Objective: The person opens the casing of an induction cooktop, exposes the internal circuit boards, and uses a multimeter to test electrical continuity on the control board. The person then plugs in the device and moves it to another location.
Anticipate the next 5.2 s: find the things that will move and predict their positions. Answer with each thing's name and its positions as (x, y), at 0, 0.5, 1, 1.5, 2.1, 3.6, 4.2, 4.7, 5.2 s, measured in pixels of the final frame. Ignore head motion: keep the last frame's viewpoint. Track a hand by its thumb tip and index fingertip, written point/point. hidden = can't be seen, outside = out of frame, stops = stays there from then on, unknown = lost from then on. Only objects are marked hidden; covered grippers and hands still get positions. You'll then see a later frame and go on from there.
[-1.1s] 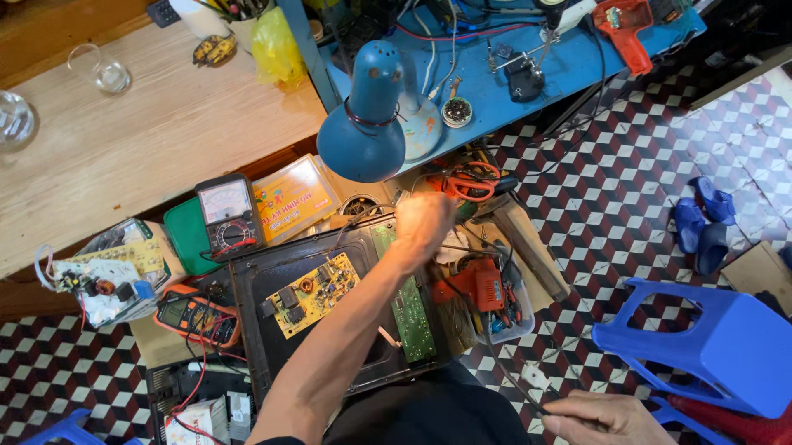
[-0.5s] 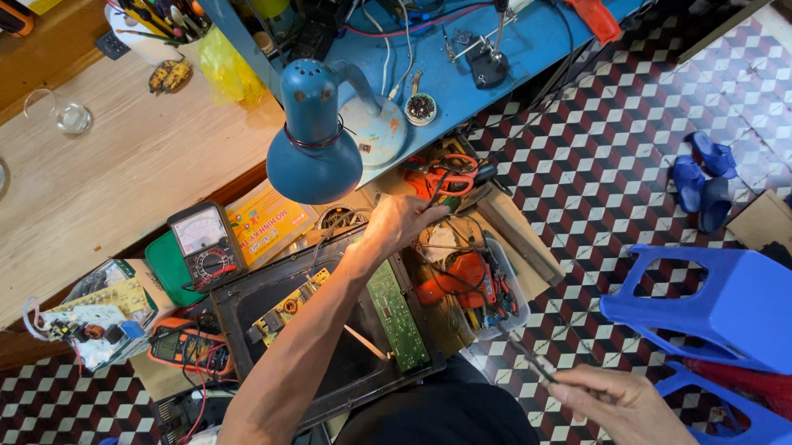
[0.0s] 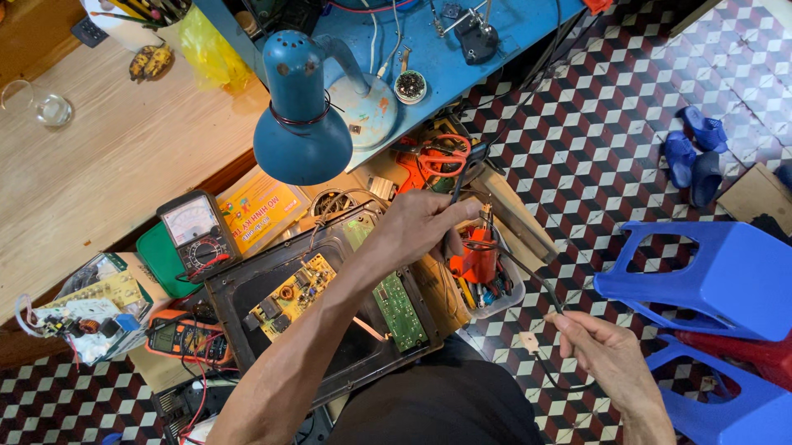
orange soldering gun: (478, 256) (478, 256) (476, 257) (510, 234) (439, 76) (447, 45) stops
black power cord with beige plug: (551, 300) (514, 208) (522, 199) (557, 276) (517, 272) (377, 318) outside outside (198, 410)
yellow circuit board: (295, 297) (295, 297) (295, 297) (295, 297) (295, 297) (283, 309) stops
left hand: (475, 207)/(463, 235) (465, 244)/(445, 245) (474, 262)/(462, 264) (468, 233)/(472, 236) (435, 70)/(439, 87) (227, 332)/(251, 303) (207, 388)/(220, 366) (241, 348)/(227, 338) (185, 377)/(166, 369)
right hand: (561, 319)/(548, 321) (537, 214)/(532, 226) (541, 210)/(534, 215) (560, 276)/(556, 288) (532, 298)/(524, 293) (374, 280)/(369, 292) outside outside outside

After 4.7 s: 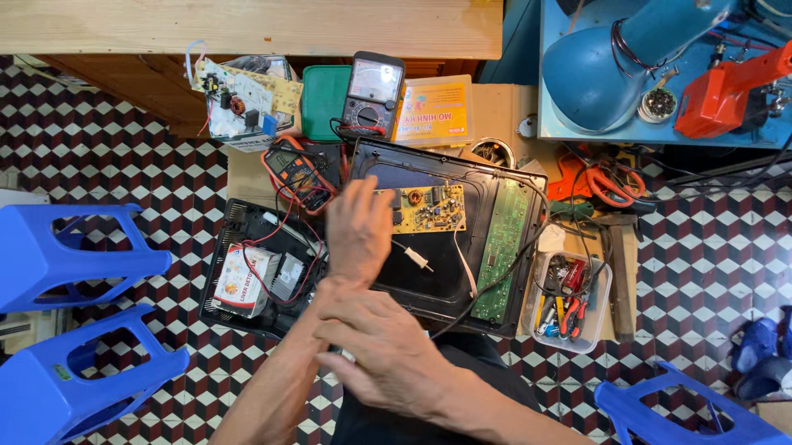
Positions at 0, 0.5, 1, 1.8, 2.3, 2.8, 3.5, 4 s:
black induction cooktop casing: (439, 237) (439, 237) (439, 237) (420, 236) (431, 229) (570, 403) outside outside
black power cord with beige plug: (439, 331) (359, 231) (351, 345) (389, 302) (455, 194) (656, 397) outside outside
yellow circuit board: (423, 209) (423, 209) (423, 209) (408, 209) (428, 221) (602, 395) outside outside
left hand: (386, 212)/(385, 195) (328, 199)/(321, 182) (326, 318)/(336, 312) (325, 198)/(320, 190) (378, 181)/(373, 185) unknown
right hand: (334, 357)/(333, 331) (333, 333)/(341, 321) (403, 259)/(413, 251) (528, 237)/(535, 239) (573, 293)/(543, 302) outside outside outside

